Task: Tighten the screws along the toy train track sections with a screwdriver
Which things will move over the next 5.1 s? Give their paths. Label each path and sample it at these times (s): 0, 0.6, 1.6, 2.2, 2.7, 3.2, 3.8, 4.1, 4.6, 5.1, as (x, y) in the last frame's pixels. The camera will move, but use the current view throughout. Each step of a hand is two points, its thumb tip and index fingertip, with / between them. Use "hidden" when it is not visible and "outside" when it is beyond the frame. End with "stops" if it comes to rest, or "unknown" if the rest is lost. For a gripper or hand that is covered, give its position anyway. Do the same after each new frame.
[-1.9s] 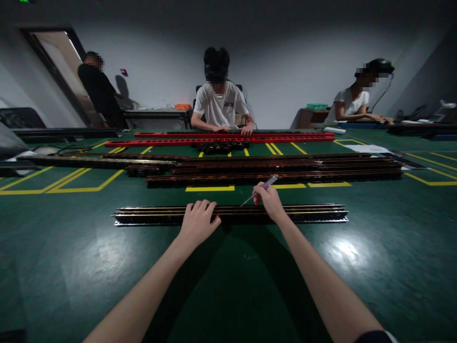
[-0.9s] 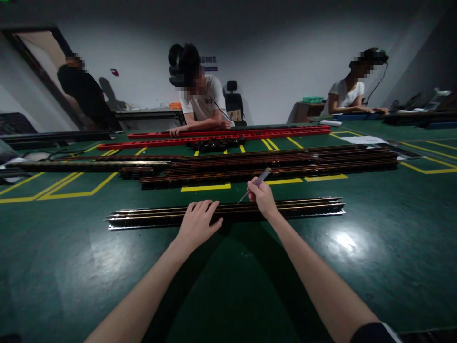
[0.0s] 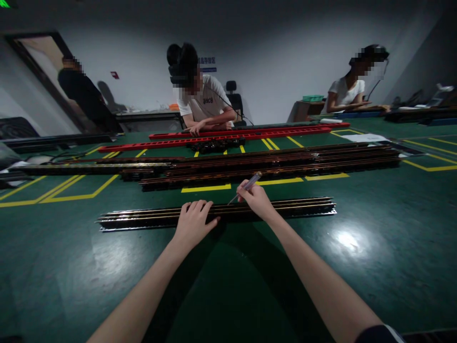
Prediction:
small screwdriver with translucent handle: (246, 188) (253, 186) (259, 184) (258, 184) (248, 186) (241, 189) (250, 187) (252, 187) stops
long black track section with brass rails: (218, 214) (217, 213) (219, 213) (218, 214) (208, 214) (207, 213) (206, 214) (206, 214) (204, 215) (199, 215)
right hand: (234, 187)/(238, 193) (244, 185)/(246, 192) (250, 181)/(253, 188) (248, 181)/(251, 187) (240, 184)/(242, 191) (231, 190)/(232, 196) (241, 185)/(244, 191) (244, 184)/(245, 190) (245, 184)/(248, 191) (247, 183)/(250, 189)

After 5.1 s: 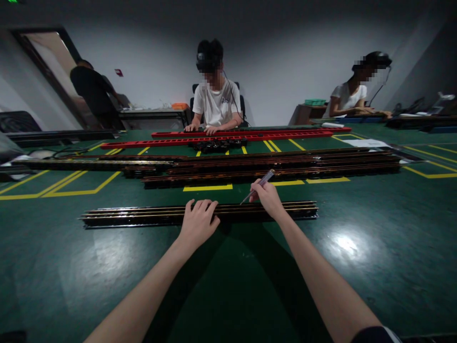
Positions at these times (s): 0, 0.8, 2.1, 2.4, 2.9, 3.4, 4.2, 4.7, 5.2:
small screwdriver with translucent handle: (258, 187) (249, 189) (262, 186) (261, 186) (260, 185) (250, 187) (246, 190) (257, 188) (257, 187)
long black track section with brass rails: (201, 214) (192, 214) (191, 214) (192, 214) (192, 214) (182, 215) (176, 216) stops
right hand: (250, 184)/(252, 191) (240, 188)/(242, 194) (255, 185)/(255, 190) (253, 183)/(254, 190) (252, 180)/(255, 189) (242, 184)/(243, 192) (238, 186)/(238, 195) (250, 186)/(251, 192) (250, 185)/(249, 193)

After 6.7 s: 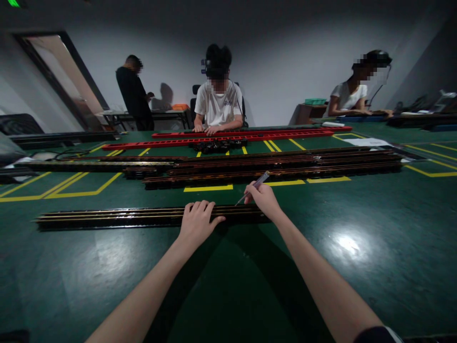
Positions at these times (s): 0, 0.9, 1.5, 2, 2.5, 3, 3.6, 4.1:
small screwdriver with translucent handle: (253, 188) (249, 188) (242, 192) (246, 191) (254, 188) (254, 188) (254, 188) (264, 187)
long black track section with brass rails: (157, 217) (152, 218) (144, 218) stops
right hand: (246, 187)/(246, 194) (241, 188)/(241, 195) (233, 190)/(232, 200) (237, 189)/(237, 197) (247, 186)/(246, 193) (248, 186)/(248, 193) (246, 185)/(246, 194) (257, 183)/(257, 191)

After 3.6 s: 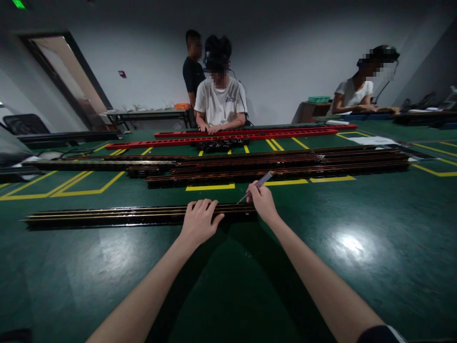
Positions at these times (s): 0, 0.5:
small screwdriver with translucent handle: (256, 187) (266, 186)
right hand: (248, 184)/(248, 193) (259, 182)/(259, 190)

